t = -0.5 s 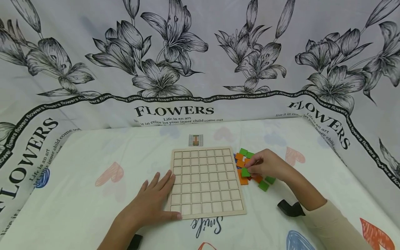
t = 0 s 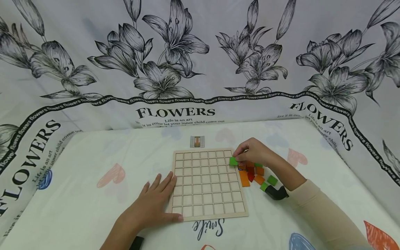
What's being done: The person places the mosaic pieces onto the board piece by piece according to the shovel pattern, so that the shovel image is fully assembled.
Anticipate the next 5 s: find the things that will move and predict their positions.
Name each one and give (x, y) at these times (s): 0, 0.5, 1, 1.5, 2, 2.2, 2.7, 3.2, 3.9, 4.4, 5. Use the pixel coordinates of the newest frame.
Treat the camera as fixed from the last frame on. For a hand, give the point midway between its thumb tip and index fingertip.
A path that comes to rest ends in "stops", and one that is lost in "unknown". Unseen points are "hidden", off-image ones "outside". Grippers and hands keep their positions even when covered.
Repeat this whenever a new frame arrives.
green square tile: (233, 161) (223, 156) (214, 154) (208, 154) (201, 154) (198, 154) stops
right hand: (231, 160) (220, 154) (211, 153) (204, 153) (197, 153) (195, 152) (192, 153) (195, 156) (191, 157) (192, 154) (228, 148)

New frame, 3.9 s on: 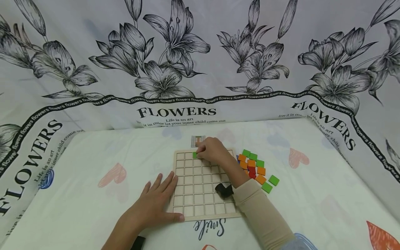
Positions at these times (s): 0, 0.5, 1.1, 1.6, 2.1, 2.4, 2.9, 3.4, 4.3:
green square tile: (246, 153) (246, 153) (246, 153) (246, 153) (246, 152) (245, 151) (242, 147) (236, 147) (228, 147)
right hand: (192, 156) (193, 154) (229, 147) (243, 154) (243, 154) (242, 149) (240, 145) (233, 145) (225, 145)

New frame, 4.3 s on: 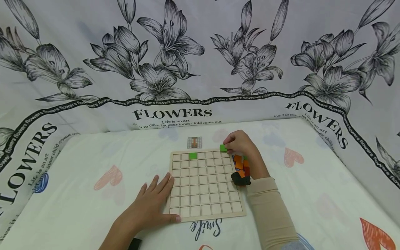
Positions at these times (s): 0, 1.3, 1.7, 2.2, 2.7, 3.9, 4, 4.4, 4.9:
green square tile: (224, 148) (211, 152) (210, 152) (203, 155) stops
right hand: (221, 146) (208, 150) (207, 150) (201, 153) (197, 154) (244, 158) (244, 158) (244, 157) (242, 154)

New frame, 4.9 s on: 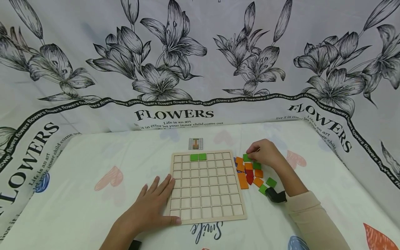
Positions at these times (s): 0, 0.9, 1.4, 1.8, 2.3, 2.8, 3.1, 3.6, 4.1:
green square tile: (247, 158) (244, 155) (240, 152) (235, 152) (227, 154) (222, 155) (217, 155) (214, 155) (211, 156)
right hand: (244, 156) (242, 153) (238, 150) (232, 150) (225, 152) (218, 153) (213, 153) (211, 154) (207, 155)

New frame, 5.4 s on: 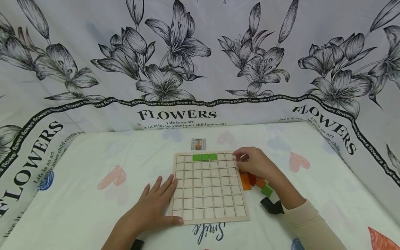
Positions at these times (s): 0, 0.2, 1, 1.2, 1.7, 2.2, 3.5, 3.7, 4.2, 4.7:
orange square tile: (261, 175) (261, 175) (261, 175) (261, 175) (259, 173) (253, 170) (225, 162) (223, 162) (216, 162) (209, 163)
right hand: (231, 160) (244, 163) (258, 178) (257, 177) (256, 172) (250, 168) (223, 160) (220, 160) (214, 160) (206, 160)

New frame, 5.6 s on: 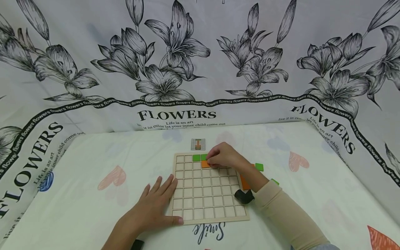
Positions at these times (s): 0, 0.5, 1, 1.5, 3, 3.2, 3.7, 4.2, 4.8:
orange square tile: (240, 161) (240, 161) (240, 161) (240, 161) (240, 161) (239, 160) (238, 160) (231, 163) (221, 167)
right hand: (202, 162) (202, 164) (229, 161) (247, 165) (237, 159) (237, 159) (236, 158) (228, 162) (217, 165)

